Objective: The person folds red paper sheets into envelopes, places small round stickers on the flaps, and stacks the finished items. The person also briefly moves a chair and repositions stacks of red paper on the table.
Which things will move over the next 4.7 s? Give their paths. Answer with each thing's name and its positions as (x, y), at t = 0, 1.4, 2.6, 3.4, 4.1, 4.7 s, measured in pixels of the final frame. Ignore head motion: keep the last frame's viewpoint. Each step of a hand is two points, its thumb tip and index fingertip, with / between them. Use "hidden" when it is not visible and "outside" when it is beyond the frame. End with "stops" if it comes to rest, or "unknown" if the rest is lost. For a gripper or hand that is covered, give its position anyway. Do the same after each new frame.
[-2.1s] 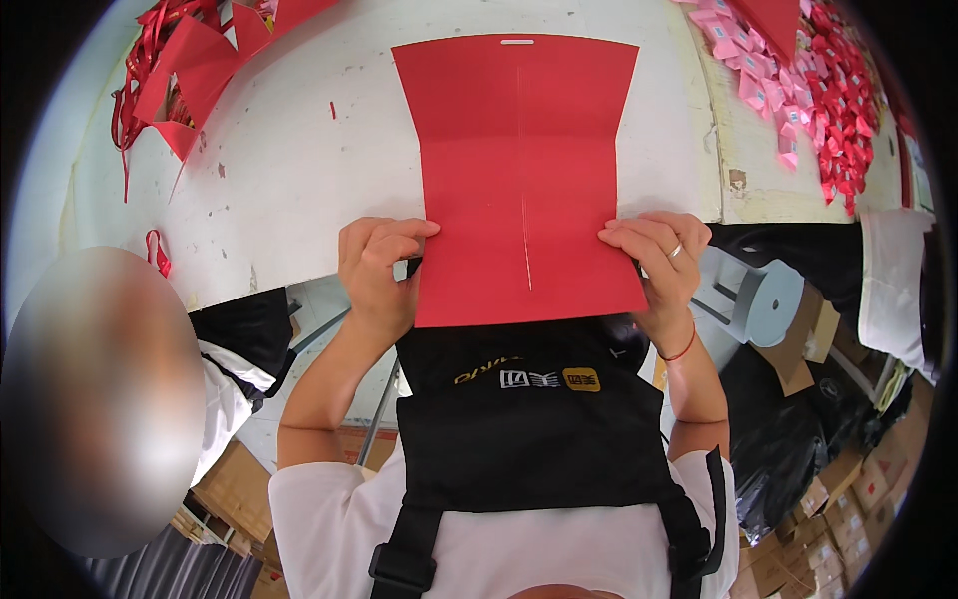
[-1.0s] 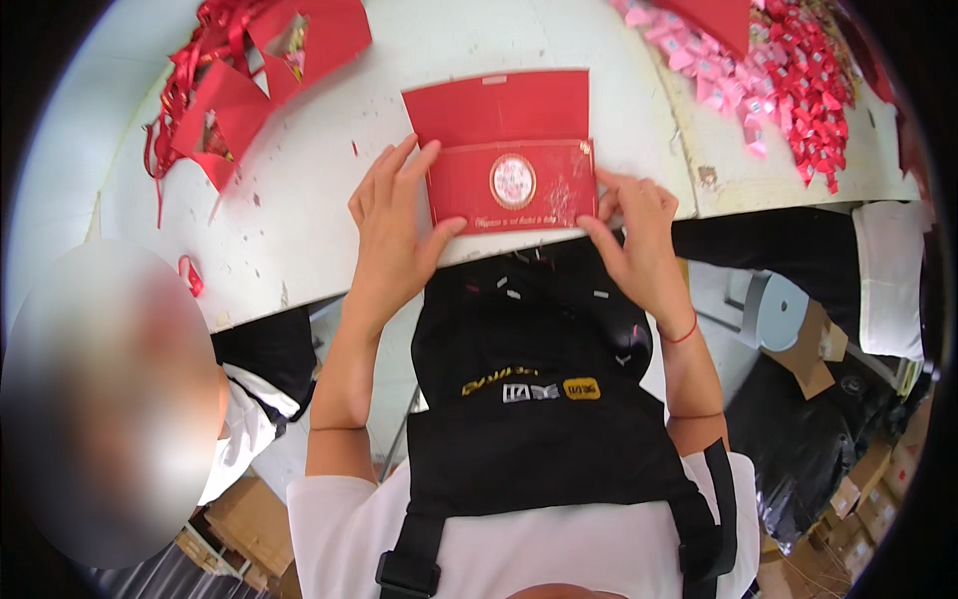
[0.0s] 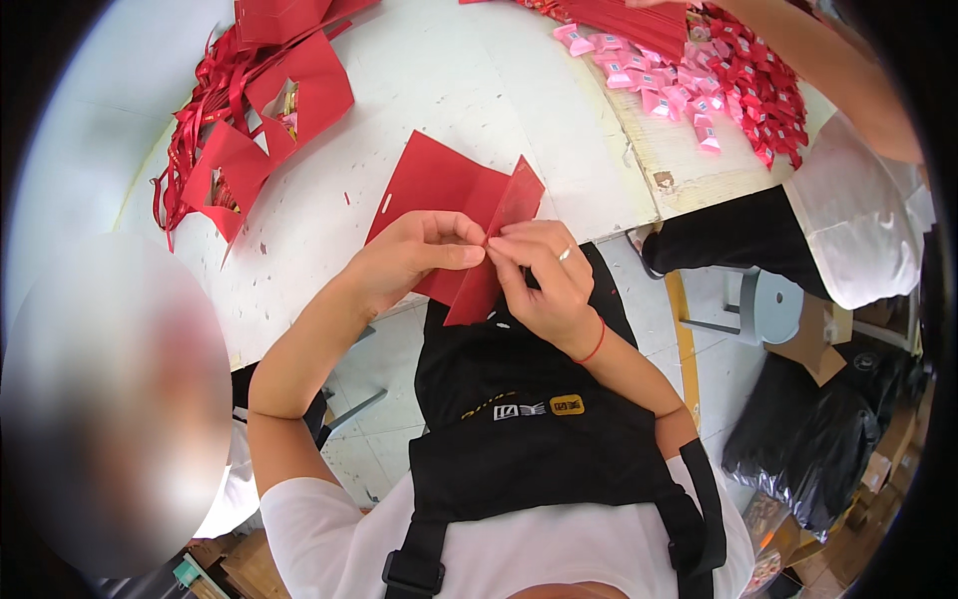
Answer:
stack of red paper sheets: (632, 21) outside (473, 141) (451, 166) (552, 133) (557, 147)
left hand: (479, 255)/(482, 246) outside/(564, 2) (468, 210)/(420, 171) (453, 194)/(409, 153) (520, 150)/(495, 121) (498, 173)/(479, 147)
right hand: (496, 247)/(501, 242) (684, 5)/(685, 22) (512, 219)/(555, 143) (535, 164)/(564, 154) (621, 135)/(626, 116) (616, 155)/(641, 119)

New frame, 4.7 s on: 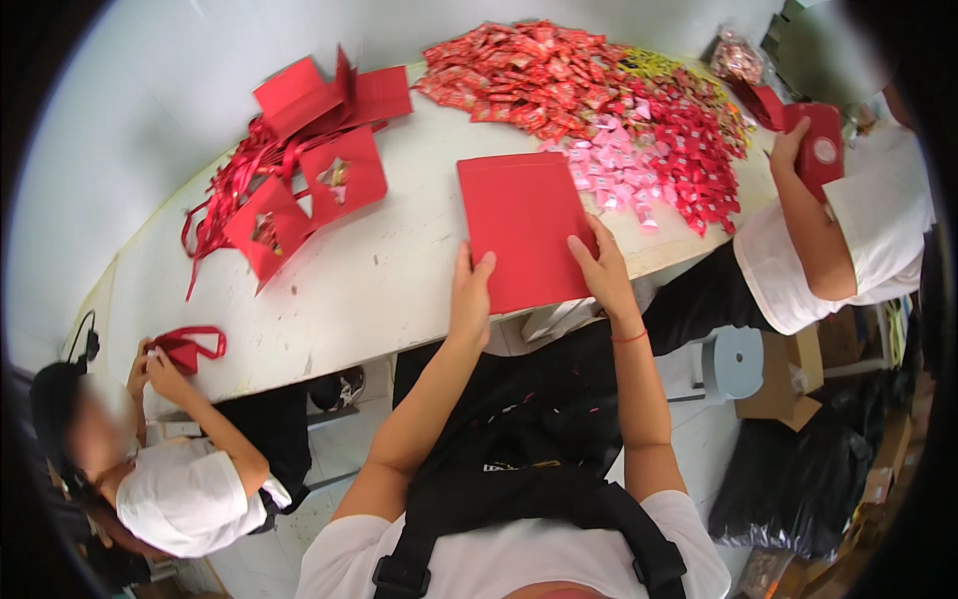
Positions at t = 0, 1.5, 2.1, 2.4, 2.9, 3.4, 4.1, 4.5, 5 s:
stack of red paper sheets: (525, 231) (754, 450) (839, 488) (873, 437) (853, 344) (876, 341) (844, 325) (842, 241) (787, 180)
white folding chair: hidden hidden (747, 457) (747, 457) (747, 457) (532, 524) (672, 570) (799, 504) (818, 448)
left hand: (485, 253)/(470, 237) (731, 390)/(722, 393) (847, 440)/(834, 449) (872, 437)/(862, 415) (725, 476)/(715, 477) outside outside (781, 528)/(768, 539) (820, 466)/(810, 475)
right hand: (569, 240)/(588, 212) (761, 493)/(773, 469) (819, 517)/(823, 501) (859, 463)/(857, 451) (866, 352)/(855, 351) (887, 369)/(886, 360) (861, 344)/(859, 335) (853, 249)/(848, 242) (798, 182)/(789, 176)

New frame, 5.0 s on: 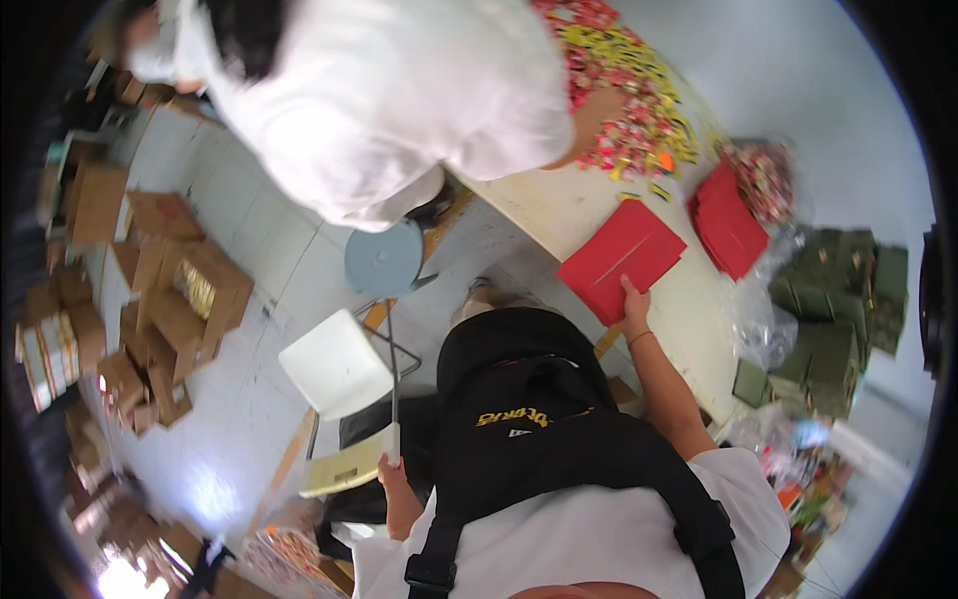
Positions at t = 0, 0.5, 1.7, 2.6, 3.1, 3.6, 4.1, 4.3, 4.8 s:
stack of red paper sheets: (621, 261) (627, 234) (630, 236) (619, 214) (625, 219) (631, 228) (696, 326) (699, 335) (692, 336)
white folding chair: (340, 374) (405, 397) hidden hidden hidden hidden hidden hidden hidden
red paper envelope sheet: hidden hidden hidden hidden hidden hidden hidden (703, 347) (674, 277)
left hand: (382, 451)/(377, 448) (458, 470)/(450, 471) (512, 238)/(513, 215) (567, 263)/(601, 233) (589, 257)/(602, 211) (611, 217)/(617, 193) (682, 314)/(692, 299) (675, 336)/(685, 315) (642, 272)/(653, 253)
right hand: (626, 275)/(633, 268) (637, 248)/(635, 238) (637, 256)/(638, 252) (636, 238)/(654, 233) (638, 256)/(662, 251) (641, 270)/(643, 261) (697, 353)/(699, 350) (697, 365)/(704, 369) (656, 300)/(675, 291)

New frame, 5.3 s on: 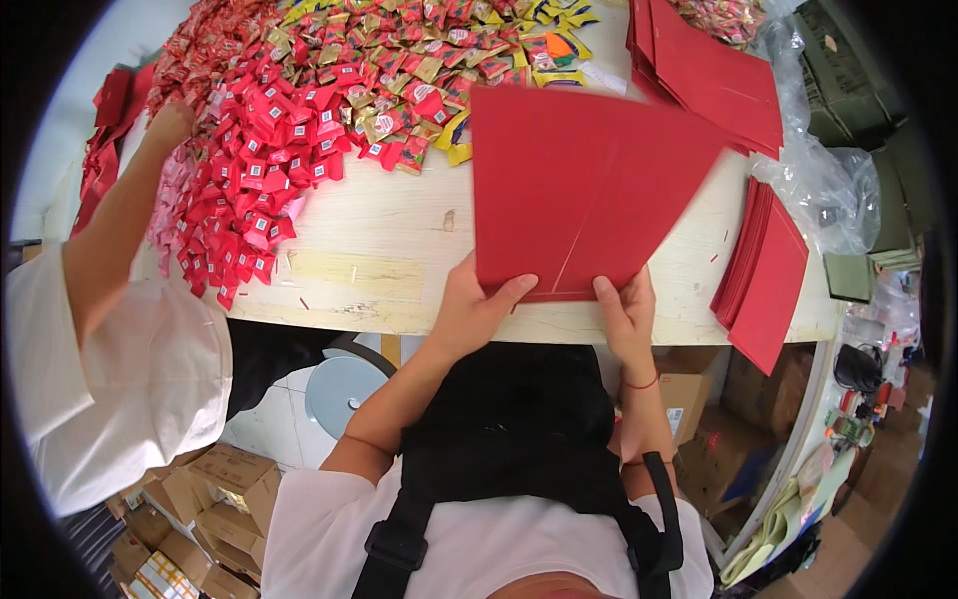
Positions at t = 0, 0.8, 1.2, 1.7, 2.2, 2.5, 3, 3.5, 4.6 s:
red paper envelope sheet: (581, 192) (565, 270) (557, 280) (559, 275) (566, 238) (559, 234) (563, 241) (560, 236) (578, 224)
left hand: (529, 283)/(522, 255) (487, 340)/(511, 325) (485, 359)/(508, 344) (498, 332)/(499, 308) (521, 272)/(516, 209) (596, 302)/(616, 248) (533, 297)/(564, 230) (535, 303)/(590, 221) (534, 191)/(501, 170)
right hand: (601, 275)/(611, 241) (626, 370)/(627, 324) (621, 345)/(620, 313) (621, 333)/(627, 316) (611, 284)/(630, 296) (608, 296)/(629, 300) (613, 312)/(634, 305) (589, 308)/(614, 284) (541, 322)/(574, 254)

